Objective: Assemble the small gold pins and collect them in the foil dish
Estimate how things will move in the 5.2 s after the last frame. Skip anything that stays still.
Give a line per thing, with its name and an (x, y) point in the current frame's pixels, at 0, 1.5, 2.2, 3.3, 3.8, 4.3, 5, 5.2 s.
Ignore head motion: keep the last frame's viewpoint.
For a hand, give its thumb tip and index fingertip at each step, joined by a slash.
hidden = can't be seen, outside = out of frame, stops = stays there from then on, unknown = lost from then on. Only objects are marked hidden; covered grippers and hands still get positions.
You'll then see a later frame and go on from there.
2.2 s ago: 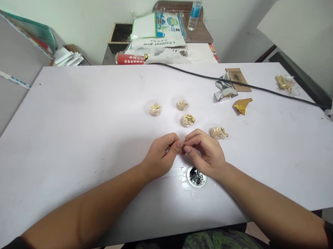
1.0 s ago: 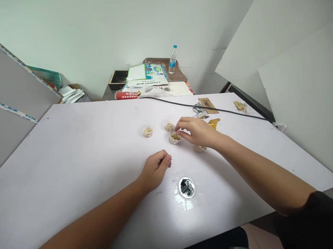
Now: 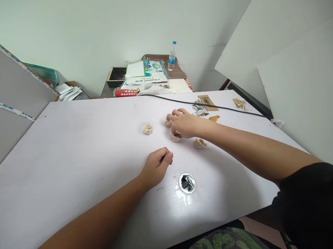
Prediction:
left hand: (171, 152)/(168, 163) (171, 152)/(167, 165) (170, 151)/(167, 163) (167, 146)/(165, 159) (169, 145)/(165, 160) (171, 146)/(167, 161) stops
right hand: (181, 132)/(177, 137) (177, 130)/(177, 131) (175, 140)/(172, 143) (170, 152)/(169, 152) (170, 152)/(169, 153) (172, 148)/(173, 155) (171, 148)/(174, 159) (169, 148)/(173, 160)

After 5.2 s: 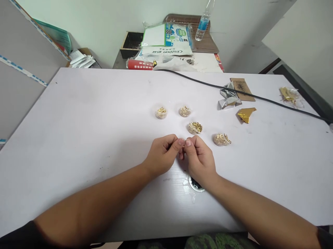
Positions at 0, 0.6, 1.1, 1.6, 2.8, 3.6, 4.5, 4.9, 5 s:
left hand: (186, 139)/(179, 154) (185, 140)/(177, 155) (185, 143)/(172, 155) (186, 143)/(178, 157) (184, 140)/(180, 149) (185, 140)/(178, 152) (182, 141)/(181, 148) stops
right hand: (186, 139)/(187, 153) (182, 138)/(186, 152) (179, 141)/(188, 154) (180, 140)/(188, 155) (186, 137)/(187, 148) (189, 136)/(187, 140) (188, 141)/(183, 139) stops

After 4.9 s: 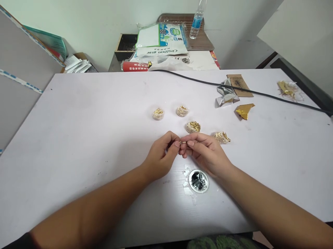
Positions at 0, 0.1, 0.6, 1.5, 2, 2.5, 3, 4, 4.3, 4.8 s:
left hand: (179, 142)/(179, 149) (180, 141)/(179, 149) (183, 142)/(179, 150) (184, 145)/(180, 154) (184, 147)/(180, 155) (183, 148)/(180, 156) (183, 149)/(179, 158) (183, 147)/(178, 155) (183, 147)/(177, 155) (205, 159)/(191, 165)
right hand: (186, 142)/(181, 141) (185, 142)/(181, 141) (187, 140)/(185, 140) (186, 139)/(189, 148) (186, 140)/(188, 147) (185, 143)/(187, 146) (183, 143)/(186, 147) (190, 128)/(192, 131) (188, 128)/(191, 131) (199, 163)/(195, 156)

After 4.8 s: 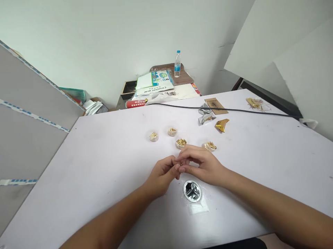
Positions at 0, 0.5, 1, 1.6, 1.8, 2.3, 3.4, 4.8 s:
left hand: (182, 164)/(178, 172) (200, 156)/(193, 164) (183, 136)/(183, 139) (181, 138)/(183, 143) (184, 136)/(182, 139) (195, 153)/(193, 163) (198, 155)/(192, 168) (197, 155)/(195, 164)
right hand: (179, 167)/(176, 162) (205, 155)/(204, 157) (202, 155)/(197, 154) (201, 155)/(197, 155) (199, 156)/(196, 156) (203, 153)/(204, 150) (201, 158)/(209, 156) (196, 156)/(204, 155)

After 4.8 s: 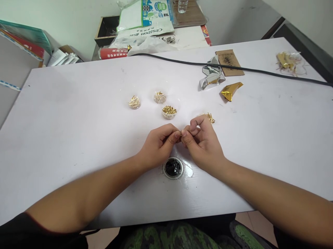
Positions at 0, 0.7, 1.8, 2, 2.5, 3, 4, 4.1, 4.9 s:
left hand: (182, 132)/(179, 143) (179, 132)/(179, 143) (177, 130)/(173, 140) (164, 115)/(162, 125) (166, 98)/(165, 101) (197, 117)/(202, 112) (221, 129)/(208, 118) (217, 115)/(206, 110) (164, 89)/(165, 94)
right hand: (181, 132)/(192, 131) (180, 131)/(187, 134) (183, 126)/(183, 127) (182, 128)/(181, 128) (182, 130)/(180, 131) (176, 150)/(169, 153) (178, 152)/(170, 156) (179, 150)/(170, 154) (177, 144)/(171, 146)

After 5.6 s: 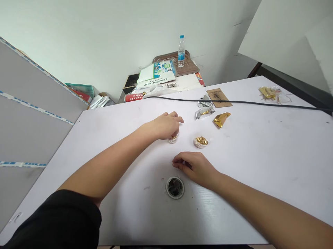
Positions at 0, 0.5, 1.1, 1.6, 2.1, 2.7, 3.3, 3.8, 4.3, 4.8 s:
left hand: (170, 135)/(170, 139) (174, 135)/(170, 139) (171, 135)/(171, 140) (172, 134)/(173, 139) (171, 144)/(176, 147) (176, 154)/(175, 154) (173, 146)/(170, 155) stops

